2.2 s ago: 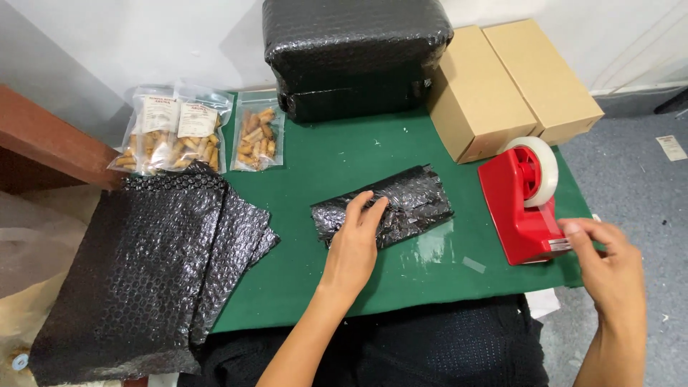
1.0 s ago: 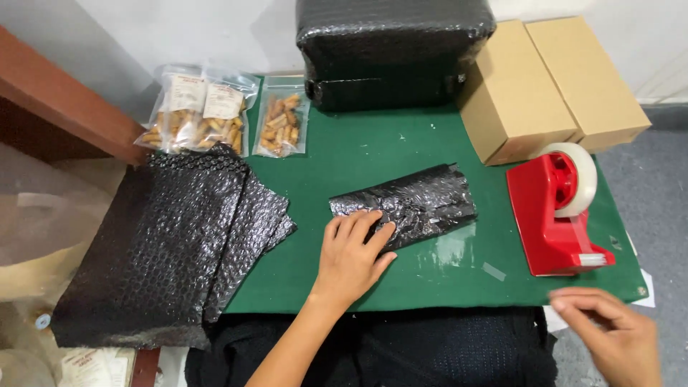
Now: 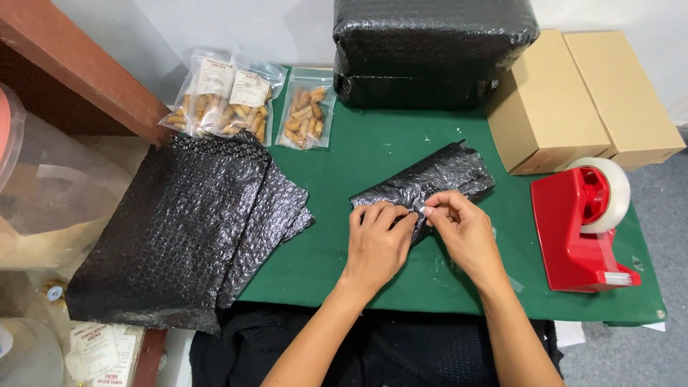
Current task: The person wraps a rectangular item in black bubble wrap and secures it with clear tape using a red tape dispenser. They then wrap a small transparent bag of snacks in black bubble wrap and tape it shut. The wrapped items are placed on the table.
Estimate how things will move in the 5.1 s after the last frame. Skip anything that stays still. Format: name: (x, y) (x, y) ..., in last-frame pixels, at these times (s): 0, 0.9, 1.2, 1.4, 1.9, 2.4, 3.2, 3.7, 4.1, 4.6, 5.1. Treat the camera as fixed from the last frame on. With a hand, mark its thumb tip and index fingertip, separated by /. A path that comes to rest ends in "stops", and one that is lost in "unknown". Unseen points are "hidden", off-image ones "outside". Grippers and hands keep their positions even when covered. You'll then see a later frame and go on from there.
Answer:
small black bubble-wrapped packet: (423, 190) (423, 190) (426, 194) (427, 195) (427, 194) (427, 194) (428, 193) (431, 198) (429, 204) (427, 204) (424, 202)
left hand: (410, 222)/(414, 218) (411, 219)/(415, 212) (413, 214)/(416, 214) (418, 218)/(417, 214) (413, 209)/(418, 215) (413, 209)/(418, 215) (416, 226)/(419, 214) (409, 227)/(422, 214) (364, 226)/(366, 219) (377, 229)/(366, 236) (372, 231)/(365, 237)
right hand: (426, 212)/(424, 204) (430, 218)/(434, 206) (431, 211)/(441, 200) (431, 212)/(440, 201) (442, 212)/(438, 207) (432, 225)/(428, 211) (435, 224)/(427, 221) (580, 259)/(576, 251) (611, 258)/(605, 255) (610, 267)/(609, 262) (617, 300)/(621, 303)

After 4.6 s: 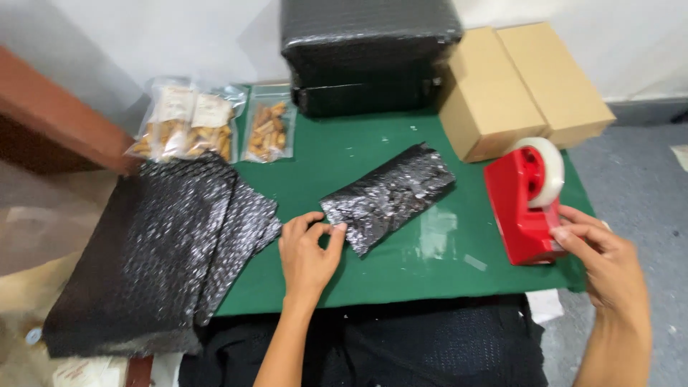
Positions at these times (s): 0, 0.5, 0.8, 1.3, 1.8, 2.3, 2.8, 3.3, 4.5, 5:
small black bubble-wrapped packet: (387, 198) (385, 196) (385, 197) (389, 196) (386, 190) (388, 198) (381, 202) (388, 200) (383, 218) (384, 218)
short strip of clear tape: hidden (569, 256) (562, 257) (473, 237) (386, 217) (444, 196) (424, 180) hidden (472, 243) (473, 258)
left hand: (342, 227)/(335, 235) (339, 229)/(333, 236) (338, 226)/(332, 231) (345, 222)/(336, 231) (378, 243)/(367, 218) (375, 247)/(365, 223) (376, 253)/(366, 227) (395, 193)/(393, 175) (388, 210)/(378, 191) (389, 211)/(378, 190)
right hand: (558, 235)/(557, 231) (566, 263)/(569, 266) (560, 267)/(562, 261) (450, 254)/(448, 246) (389, 224)/(391, 201) (448, 202)/(456, 185) (436, 186)/(440, 154) (466, 197)/(482, 170) (482, 242)/(479, 233) (480, 260)/(481, 252)

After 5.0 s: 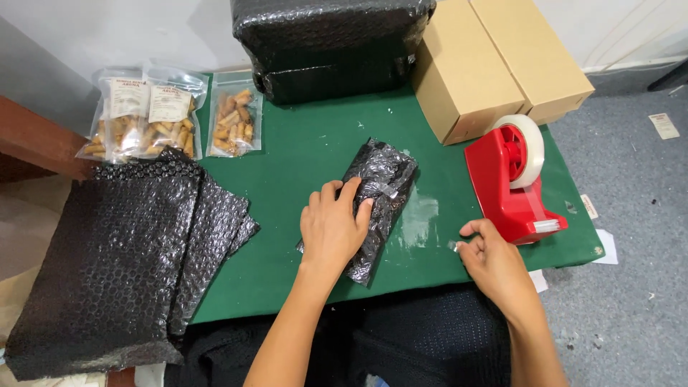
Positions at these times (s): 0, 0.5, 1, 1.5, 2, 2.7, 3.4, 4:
small black bubble-wrapped packet: (362, 210) (362, 209) (370, 219) (365, 203) (363, 203) (325, 160) (344, 139) (355, 194)
left hand: (367, 202)/(355, 181) (367, 202)/(355, 181) (345, 186)/(332, 179) (362, 150)/(357, 146) (355, 154)/(348, 152) (277, 131)/(278, 134) (253, 130)/(264, 120) (370, 158)/(353, 167)
right hand: (462, 247)/(463, 239) (460, 248)/(482, 236) (418, 174)/(419, 167) (374, 141)/(377, 144) (351, 156)/(358, 151) (366, 189)/(364, 179) (381, 137)/(386, 127) (383, 160)/(379, 154)

